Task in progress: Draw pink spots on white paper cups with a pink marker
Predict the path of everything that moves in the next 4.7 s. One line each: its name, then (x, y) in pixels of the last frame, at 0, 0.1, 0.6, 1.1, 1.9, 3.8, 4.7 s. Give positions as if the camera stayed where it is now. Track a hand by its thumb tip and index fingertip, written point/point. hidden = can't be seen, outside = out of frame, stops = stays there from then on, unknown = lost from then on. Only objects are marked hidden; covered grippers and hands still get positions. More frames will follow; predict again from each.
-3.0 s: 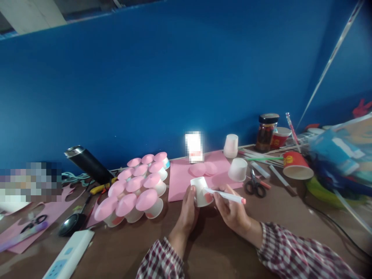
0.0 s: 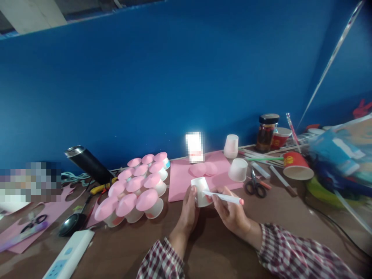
white paper cup with pink spots: (201, 191) (201, 191) (201, 191) (194, 189) (193, 188) (197, 188) (197, 187)
left hand: (195, 186)/(202, 191) (195, 187)/(202, 191) (194, 186)/(201, 189) (186, 183)/(198, 184) (188, 183)/(198, 187) (194, 186)/(197, 182) (189, 183)/(201, 182)
right hand: (214, 194)/(209, 196) (213, 194)/(209, 197) (214, 193)/(211, 197) (221, 189)/(214, 185) (209, 199)/(205, 194) (212, 193)/(209, 187) (207, 199)/(208, 188)

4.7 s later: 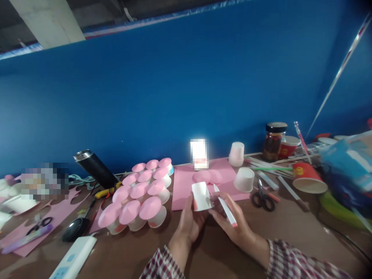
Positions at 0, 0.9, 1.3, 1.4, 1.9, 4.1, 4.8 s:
white marker with pink tip: (226, 207) (226, 206) (230, 206) (231, 210) (237, 219) (230, 211) (231, 209)
left hand: (193, 191)/(206, 191) (193, 192)/(205, 190) (194, 191)/(206, 192) (194, 191)/(205, 192) (191, 192)/(204, 193) (197, 194)/(205, 198) (197, 194)/(205, 196)
right hand: (213, 210)/(213, 199) (215, 208)/(214, 199) (217, 207)/(218, 196) (222, 205)/(219, 198) (225, 216)/(217, 216) (221, 208)/(217, 213) (221, 207)/(218, 213)

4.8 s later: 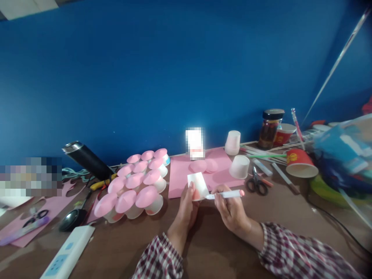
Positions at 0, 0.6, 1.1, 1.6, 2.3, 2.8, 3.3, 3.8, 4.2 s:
left hand: (193, 182)/(200, 184) (194, 183)/(202, 184) (192, 182)/(201, 183) (193, 183)/(203, 183) (192, 182)/(201, 183) (191, 181)/(201, 182) (192, 181)/(204, 184) (191, 181)/(203, 183) (182, 179)/(198, 179)
right hand: (216, 193)/(213, 198) (218, 192)/(215, 199) (217, 191)/(216, 198) (218, 190)/(217, 197) (219, 189)/(217, 196) (218, 189)/(218, 198) (220, 187)/(218, 195) (218, 188)/(220, 198) (208, 196)/(209, 191)

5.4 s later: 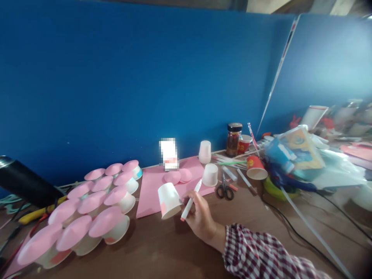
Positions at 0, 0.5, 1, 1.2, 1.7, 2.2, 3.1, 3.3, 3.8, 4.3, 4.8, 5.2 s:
white marker with pink tip: (191, 200) (194, 197) (188, 208) (190, 205) (194, 216) (193, 212) (194, 210) (194, 210) stops
right hand: (185, 209)/(183, 202) (186, 204)/(185, 198) (182, 214)/(177, 210) (180, 213)/(179, 206) (187, 215)/(182, 216) (186, 213)/(184, 216) stops

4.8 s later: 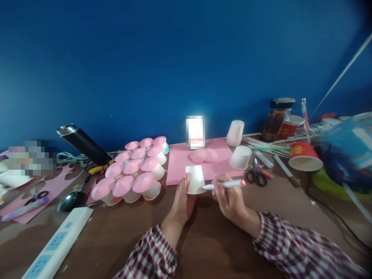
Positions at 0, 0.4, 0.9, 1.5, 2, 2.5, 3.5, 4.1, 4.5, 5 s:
white marker with pink tip: (223, 184) (223, 185) (224, 184) (224, 183) (223, 182) (225, 186) (217, 192) (225, 192) (221, 189) (220, 189)
left hand: (189, 173)/(195, 175) (188, 173)/(196, 174) (187, 173)/(196, 173) (186, 173)/(195, 173) (185, 174)/(194, 173) (179, 171)/(191, 170) (186, 171)/(196, 170) (189, 173)/(196, 176) stops
right hand: (216, 182)/(215, 189) (215, 182)/(214, 190) (216, 180)/(216, 189) (217, 180)/(216, 189) (216, 178)/(217, 190) (215, 179)/(211, 180) (208, 188)/(204, 186) (214, 190)/(208, 189) (211, 189)/(207, 190) (209, 190)/(205, 191)

